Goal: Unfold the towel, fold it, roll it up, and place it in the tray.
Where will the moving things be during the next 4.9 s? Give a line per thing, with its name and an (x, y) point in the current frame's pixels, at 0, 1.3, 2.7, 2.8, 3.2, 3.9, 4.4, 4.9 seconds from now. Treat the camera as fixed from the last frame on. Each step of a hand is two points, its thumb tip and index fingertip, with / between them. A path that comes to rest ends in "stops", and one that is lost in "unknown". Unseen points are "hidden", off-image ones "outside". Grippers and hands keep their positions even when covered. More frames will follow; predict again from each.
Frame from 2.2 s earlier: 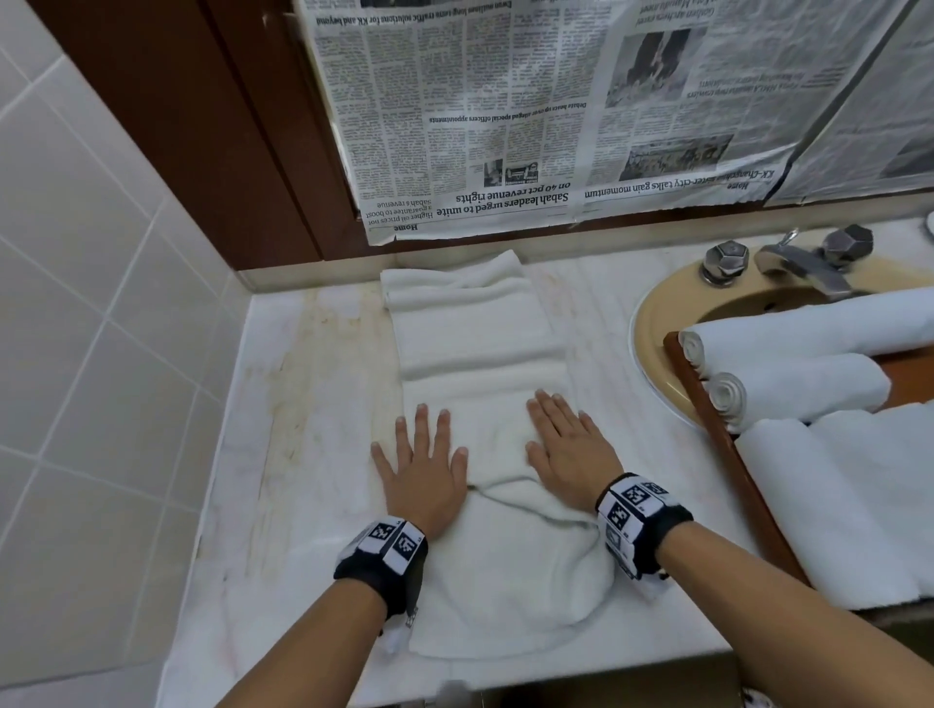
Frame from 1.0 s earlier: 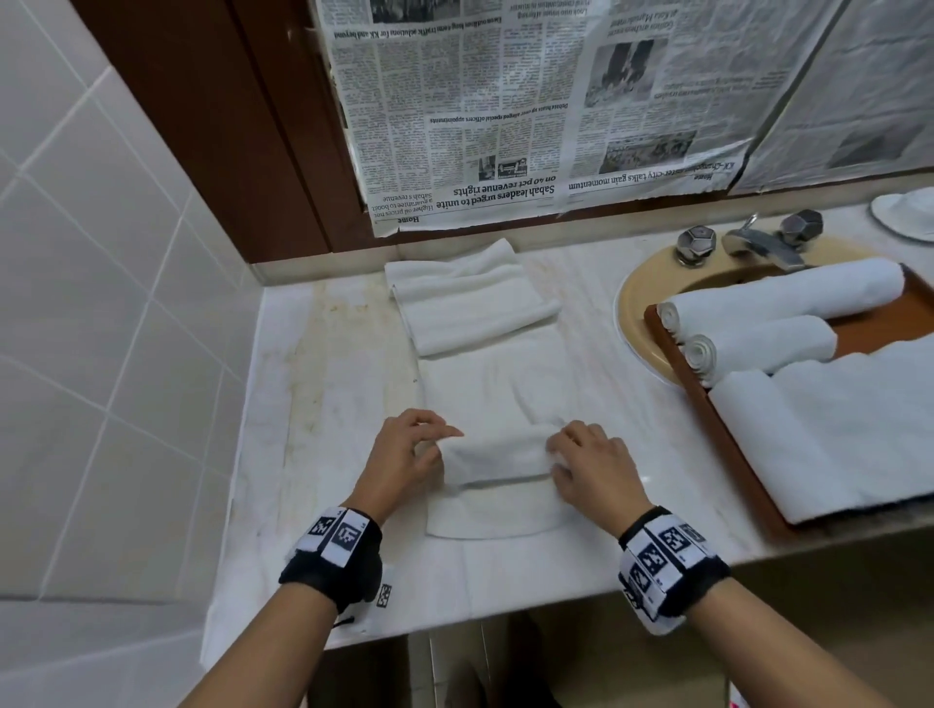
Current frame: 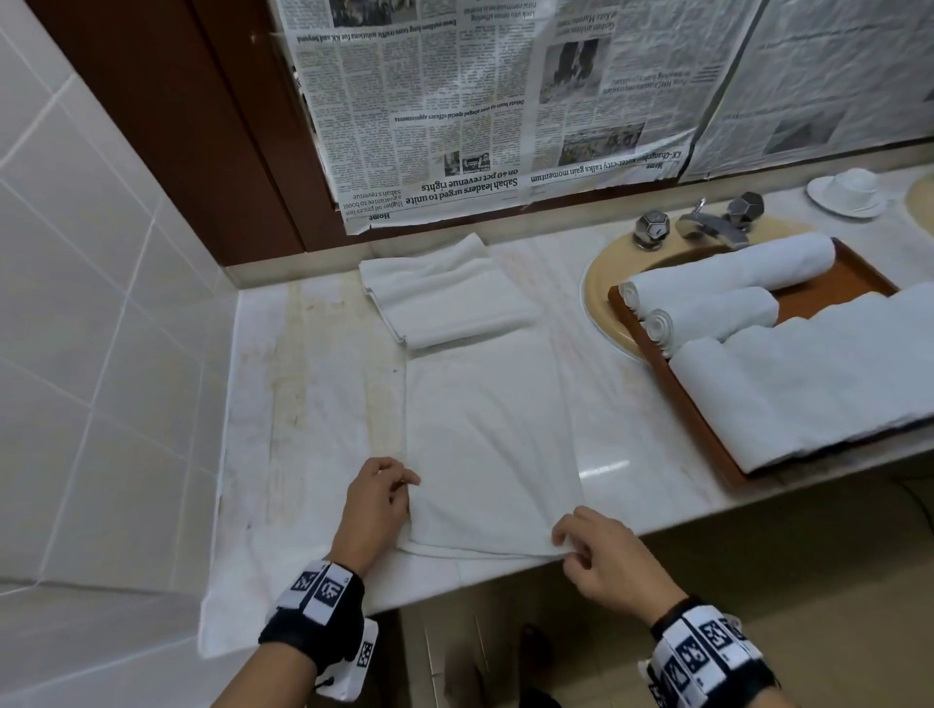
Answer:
white towel: (479, 394) (476, 398) (477, 376) (479, 382) (491, 399) (510, 402) (507, 400) (501, 396)
left hand: (397, 486)/(414, 483) (436, 442)/(423, 409) (452, 492)/(433, 451) (454, 499)/(435, 458) (491, 566)/(463, 527) (491, 537)/(483, 548) (537, 565)/(519, 546) (498, 523)/(489, 532)
right hand: (564, 558)/(557, 546) (530, 420)/(535, 391) (562, 450)/(553, 414) (578, 452)/(568, 418) (571, 569)/(574, 511) (610, 494)/(608, 498) (623, 544)/(608, 514) (593, 487)/(583, 482)

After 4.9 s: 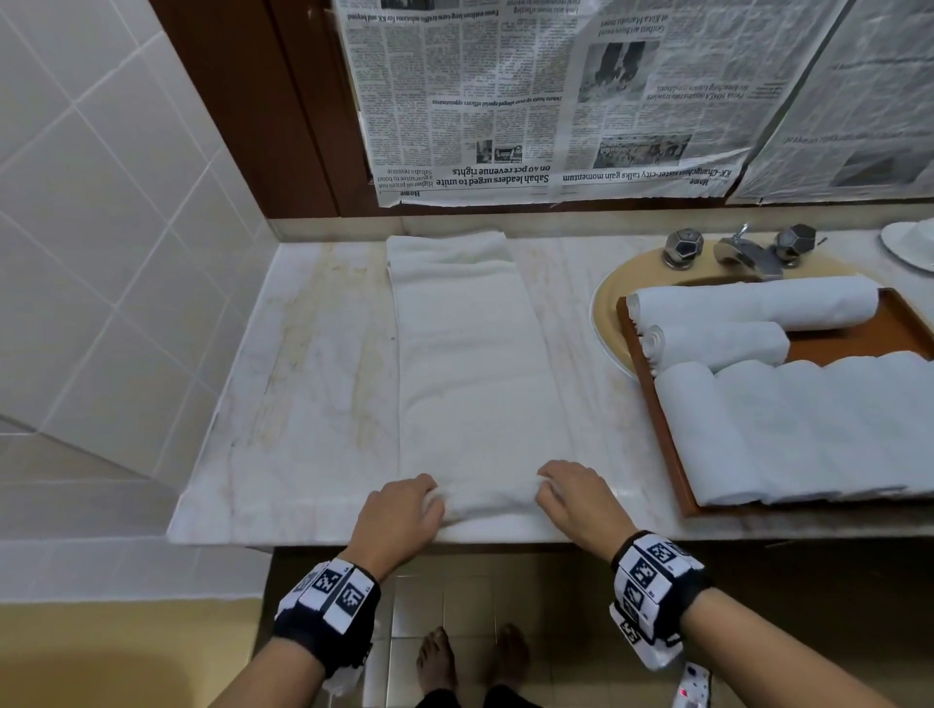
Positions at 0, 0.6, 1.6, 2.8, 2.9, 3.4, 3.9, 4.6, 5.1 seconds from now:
white towel: (473, 377) (472, 379) (467, 372) (471, 394) (470, 401) (468, 399) (473, 397) stops
left hand: (440, 492)/(432, 500) (468, 525)/(445, 502) (436, 491)/(425, 478) (430, 499)/(420, 472) (425, 486)/(419, 467) (411, 449)/(399, 439) (446, 479)/(430, 444) (430, 424)/(427, 427) (441, 440)/(438, 417)
right hand: (540, 482)/(535, 476) (545, 506)/(558, 500) (533, 512)/(533, 478) (532, 478)/(519, 451) (530, 475)/(524, 444) (524, 448)/(527, 445) (529, 428)/(529, 425) (529, 443)/(527, 432) (543, 423)/(542, 420)

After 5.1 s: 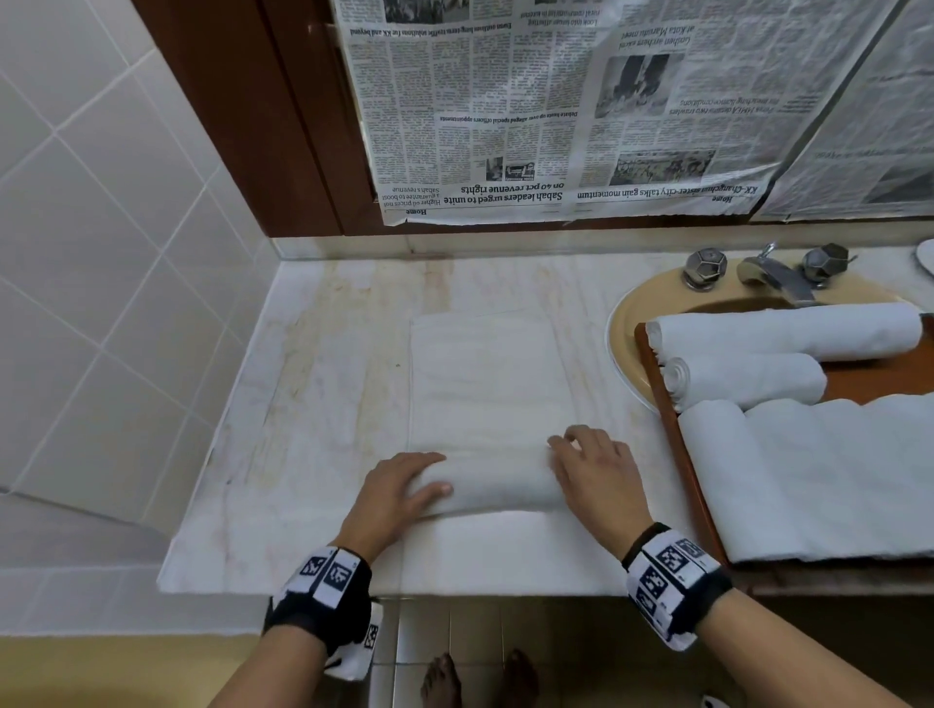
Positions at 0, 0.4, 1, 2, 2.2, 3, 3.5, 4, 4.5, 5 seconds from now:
white towel: (487, 434) (485, 441) (489, 459) (487, 450) (492, 469) (487, 458) (490, 452) (493, 484) (487, 476) (499, 468)
left hand: (449, 484)/(445, 456) (443, 477)/(439, 461) (461, 505)/(450, 483) (475, 512)/(446, 466) (463, 525)/(445, 480) (456, 500)/(456, 438) (476, 486)/(461, 437) (487, 507)/(472, 472) (495, 503)/(462, 450) (494, 498)/(469, 438)
right hand: (558, 466)/(557, 460) (532, 514)/(548, 487) (536, 490)/(550, 492) (533, 487)/(535, 457) (536, 496)/(537, 465) (517, 488)/(529, 454) (509, 491)/(530, 448) (518, 494)/(526, 467) (500, 469)/(519, 456) (525, 493)/(530, 454)

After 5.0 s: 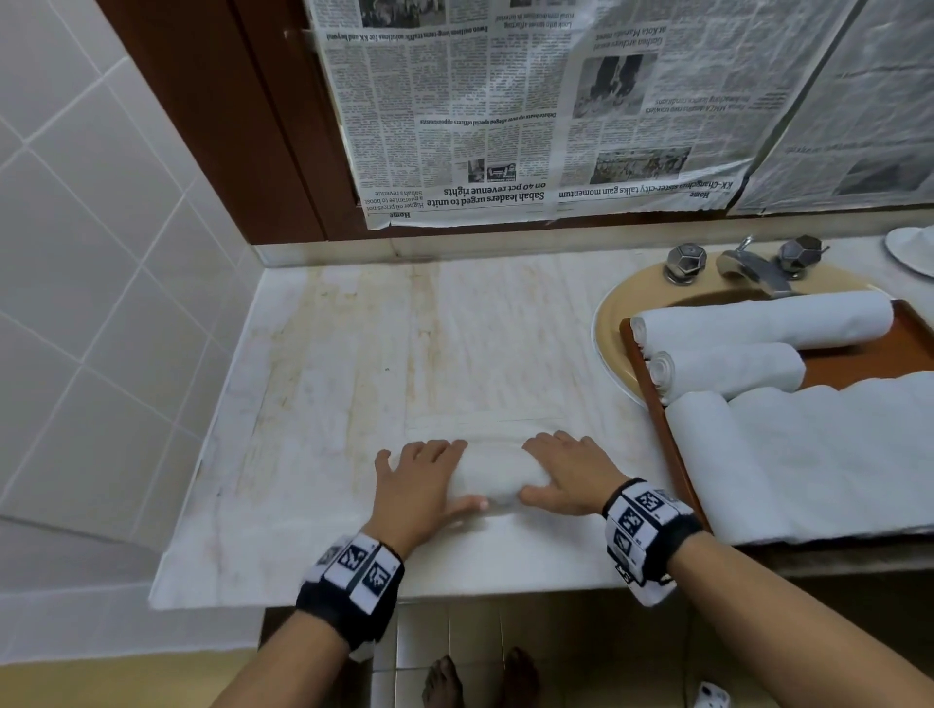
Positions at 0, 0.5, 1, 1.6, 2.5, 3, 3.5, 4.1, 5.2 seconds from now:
white towel: (492, 467) (492, 478) (492, 493) (486, 484) (483, 463) (498, 486) (579, 459) (864, 375) (893, 349)
left hand: (488, 497)/(460, 439) (477, 501)/(467, 460) (467, 527)/(462, 477) (473, 515)/(458, 455) (472, 508)/(452, 443) (482, 532)/(459, 473) (538, 489)/(526, 431) (798, 395)/(772, 355) (851, 371)/(822, 339)
right hand: (519, 491)/(522, 452) (522, 528)/(537, 475) (518, 512)/(519, 480) (505, 491)/(509, 465) (521, 491)/(514, 433) (539, 518)/(540, 464) (627, 504)/(625, 446) (921, 426)/(898, 365) outside/(908, 328)

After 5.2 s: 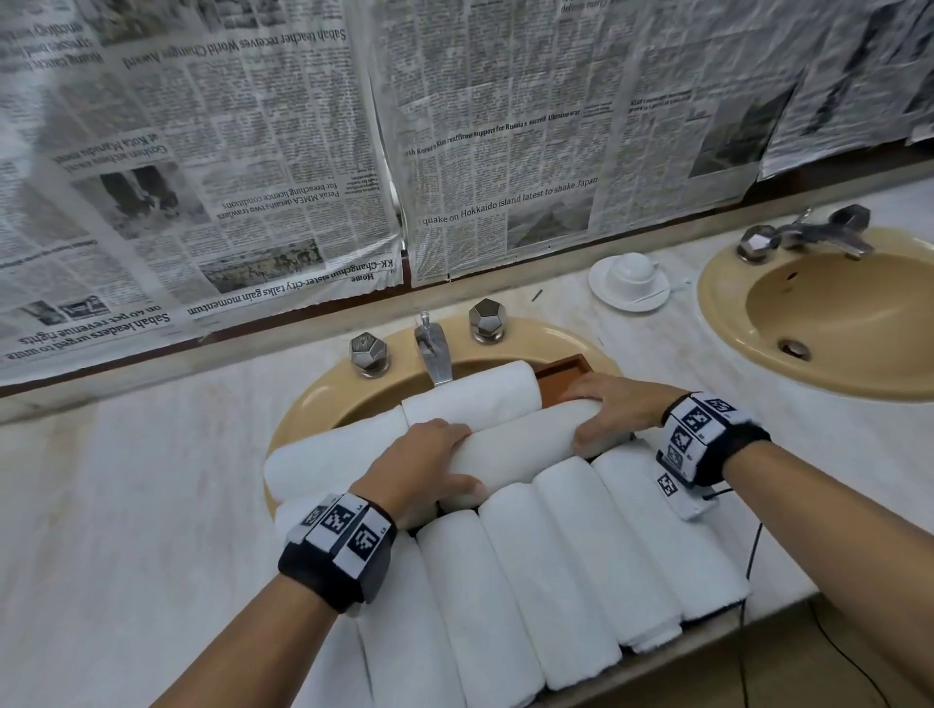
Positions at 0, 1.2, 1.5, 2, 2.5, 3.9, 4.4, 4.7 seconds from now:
white towel: (522, 445) (525, 455) (525, 455) (525, 462) (378, 542) (4, 594) (20, 587) (9, 592)
wooden tray of rolled white towels: (496, 526) (496, 526) (479, 533) (477, 535) (333, 629) outside outside outside
left hand: (483, 483)/(472, 438) (365, 640)/(333, 558) (332, 684)/(282, 611) (350, 653)/(295, 607) outside outside outside outside
right hand: (574, 440)/(558, 403) (656, 552)/(691, 498) (642, 554)/(666, 509) (633, 557)/(650, 520) (496, 666)/(520, 581) outside/(141, 645) (64, 699)/(173, 639) (80, 686)/(191, 591)

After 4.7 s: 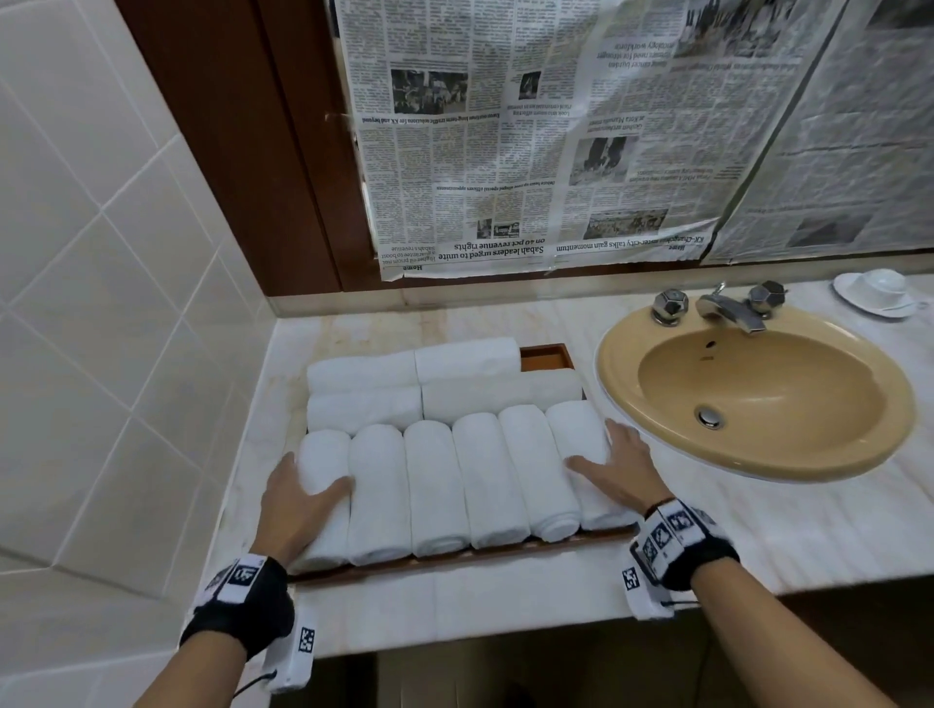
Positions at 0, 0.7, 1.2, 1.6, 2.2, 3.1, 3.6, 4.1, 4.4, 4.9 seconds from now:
white towel: (501, 394) (502, 392) (502, 392) (502, 392) (483, 381) (436, 359) (433, 362) (422, 366) (422, 365) (391, 379)
wooden tray of rolled white towels: (455, 445) (454, 441) (454, 441) (454, 441) (441, 437) (418, 427) (415, 429) (409, 437) (414, 441) (403, 459)
left hand: (355, 477)/(309, 461) (415, 492)/(360, 444) (449, 466)/(404, 422) (399, 479)/(351, 438) (368, 555)/(301, 507) (408, 590)/(324, 556) (374, 621)/(317, 538) (363, 632)/(307, 517) (382, 640)/(319, 531) (461, 651)/(355, 581)
right hand: (565, 459)/(605, 427) (514, 473)/(543, 431) (475, 459)/(507, 411) (537, 469)/(577, 415) (564, 517)/(599, 450) (557, 439)/(572, 405) (463, 528)/(509, 479) (428, 532)/(503, 482) (436, 531)/(508, 481) (467, 526)/(508, 455)

